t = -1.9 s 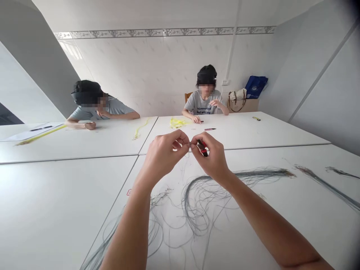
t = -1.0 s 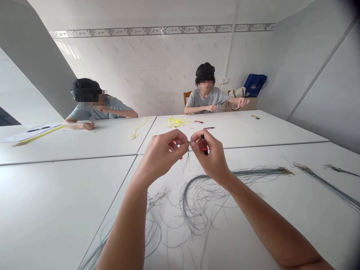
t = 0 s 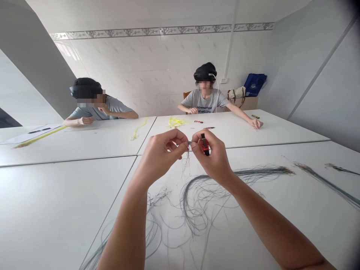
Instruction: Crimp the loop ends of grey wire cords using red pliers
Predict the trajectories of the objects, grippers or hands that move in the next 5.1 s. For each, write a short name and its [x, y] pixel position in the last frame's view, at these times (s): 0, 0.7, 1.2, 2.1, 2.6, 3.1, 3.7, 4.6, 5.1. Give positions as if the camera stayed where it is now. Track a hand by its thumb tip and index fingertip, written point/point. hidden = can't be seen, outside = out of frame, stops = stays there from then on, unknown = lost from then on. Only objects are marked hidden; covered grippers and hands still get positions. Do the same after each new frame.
red-handled pliers: [205, 146] [206, 144] [208, 140] [204, 140] [274, 159] [286, 161] [278, 166] [284, 178] [287, 177]
single thin grey wire cord: [190, 147] [190, 148] [183, 148] [173, 160] [178, 169] [177, 177] hidden hidden hidden
left hand: [188, 145]/[187, 147] [187, 146]/[185, 149] [178, 142]/[179, 144] [172, 150]/[169, 155] [176, 165]/[172, 168] [174, 165]/[171, 167] [248, 173]/[247, 165] [257, 177]/[248, 162] [256, 177]/[249, 162]
right hand: [193, 143]/[195, 148] [193, 144]/[196, 148] [195, 141]/[198, 145] [196, 142]/[195, 145] [274, 162]/[270, 162] [284, 161]/[282, 162] [275, 167]/[277, 170] [289, 174]/[275, 172] [292, 174]/[281, 173]

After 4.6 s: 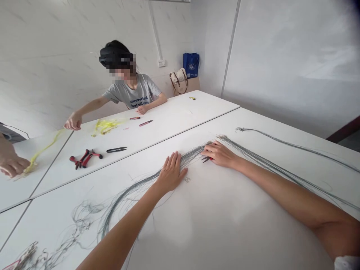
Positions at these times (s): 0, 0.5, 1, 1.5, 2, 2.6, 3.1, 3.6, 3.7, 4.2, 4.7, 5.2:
red-handled pliers: [208, 158] [211, 157] [210, 157] [211, 155] [214, 156] [221, 148] [222, 155] [220, 158] [219, 157] [215, 155] [228, 159] [224, 164]
left hand: [187, 168]/[181, 154] [186, 168]/[181, 154] [187, 168]/[181, 155] [186, 169]/[180, 155] [186, 169]/[179, 155] [182, 166]/[180, 161] [174, 165]/[177, 169] [176, 164]/[179, 163] [177, 163]/[178, 164] [171, 165]/[176, 168] [176, 162]/[177, 165] [197, 175]/[199, 162]
right hand: [211, 154]/[203, 155] [213, 153]/[206, 154] [213, 154]/[205, 154] [214, 153]/[206, 153] [216, 152]/[209, 152] [222, 146]/[216, 145] [224, 152]/[217, 153] [222, 155]/[212, 154] [220, 155]/[208, 152] [217, 154]/[209, 155] [231, 156]/[222, 158] [223, 160]/[213, 158]

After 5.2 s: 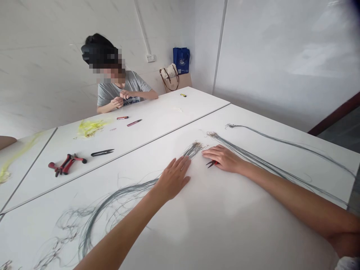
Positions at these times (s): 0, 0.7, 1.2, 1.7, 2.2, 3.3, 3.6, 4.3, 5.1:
red-handled pliers: [214, 163] [208, 158] [205, 149] [206, 148] [216, 151] [216, 151] [216, 151] [216, 151] [213, 153]
bundle of grey wire cords: [146, 184] [152, 183] [153, 183] [152, 183] [134, 190] [130, 191] [134, 191] [127, 190] [162, 178]
left hand: [188, 175]/[190, 162] [197, 170]/[196, 154] [198, 172]/[196, 156] [190, 166]/[188, 151] [168, 167]/[164, 167] [166, 170]/[167, 171] [159, 182]/[164, 182] [156, 178]/[158, 181] [171, 133]/[179, 133]
right hand: [213, 159]/[203, 158] [210, 155]/[197, 151] [205, 148]/[197, 145] [207, 147]/[197, 143] [217, 150]/[209, 147] [217, 150]/[210, 147] [217, 150]/[210, 147] [217, 150]/[210, 147] [202, 151]/[195, 151]

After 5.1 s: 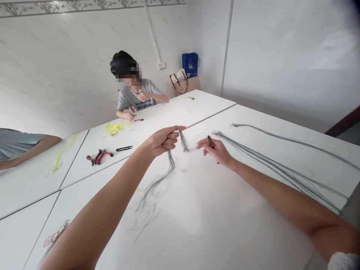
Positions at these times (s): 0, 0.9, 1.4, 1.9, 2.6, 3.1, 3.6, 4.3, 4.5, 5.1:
red-handled pliers: [213, 146] [239, 188] outside outside [257, 176] [358, 231] outside [286, 163] [284, 162] [283, 164]
bundle of grey wire cords: [170, 164] [180, 157] [256, 178] [261, 179] [255, 185] [276, 174] [276, 171] [264, 156] [261, 155] [264, 157]
left hand: [177, 129]/[183, 129] [136, 107]/[138, 103] [202, 118]/[204, 114] [238, 134]/[238, 131] [242, 139]/[240, 137] [256, 148]/[257, 150] [233, 151]/[244, 146] [223, 136]/[227, 137] [219, 135]/[224, 134] [244, 150]/[243, 142]
right hand: [203, 144]/[198, 145] [221, 192]/[232, 203] [352, 244]/outside outside [246, 167]/[244, 169] [325, 210]/[319, 206] [342, 210]/[339, 215] [287, 165]/[285, 165] stops

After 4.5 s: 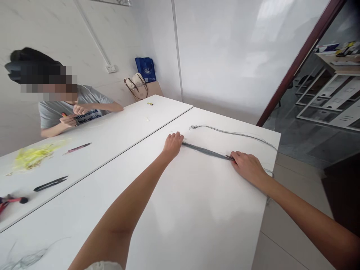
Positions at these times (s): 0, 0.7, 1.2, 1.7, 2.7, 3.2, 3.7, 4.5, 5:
red-handled pliers: [232, 158] [231, 160] [235, 161] [208, 190] [153, 179] [186, 142] stops
left hand: [177, 143]/[183, 142] [201, 154]/[200, 146] [193, 156]/[190, 144] [182, 183]/[186, 171] outside [106, 234]/[116, 215] stops
right hand: [235, 159]/[235, 160] [235, 160]/[234, 162] [237, 162]/[236, 163] [210, 183]/[202, 183] [155, 180]/[153, 180] [183, 145]/[186, 147] [184, 146]/[185, 147] [184, 146]/[186, 147] [186, 144]/[187, 144]

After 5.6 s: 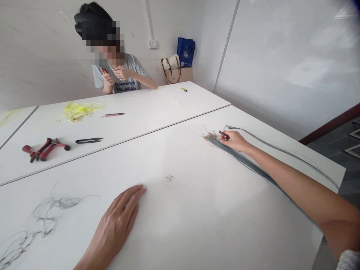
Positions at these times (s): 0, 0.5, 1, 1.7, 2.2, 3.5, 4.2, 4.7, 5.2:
red-handled pliers: [225, 137] [227, 133] [223, 135] [223, 134] [225, 136] [223, 131] [242, 155] [247, 169] [231, 154]
bundle of grey wire cords: [250, 165] [251, 165] [250, 165] [250, 165] [250, 165] [251, 166] [247, 160] [237, 156] [234, 153]
left hand: [137, 204]/[146, 189] [137, 204]/[146, 190] [137, 205]/[146, 191] [136, 205]/[145, 191] [136, 206]/[145, 191] [136, 206]/[146, 192] [150, 193]/[160, 182] [217, 142]/[217, 133] [219, 142]/[219, 131]
right hand: [223, 141]/[222, 141] [222, 139]/[221, 139] [220, 138]/[219, 139] [219, 139]/[220, 139] [217, 140]/[219, 139] [216, 135]/[217, 134] [239, 155]/[239, 152] [247, 170]/[239, 164] [230, 155]/[225, 148]

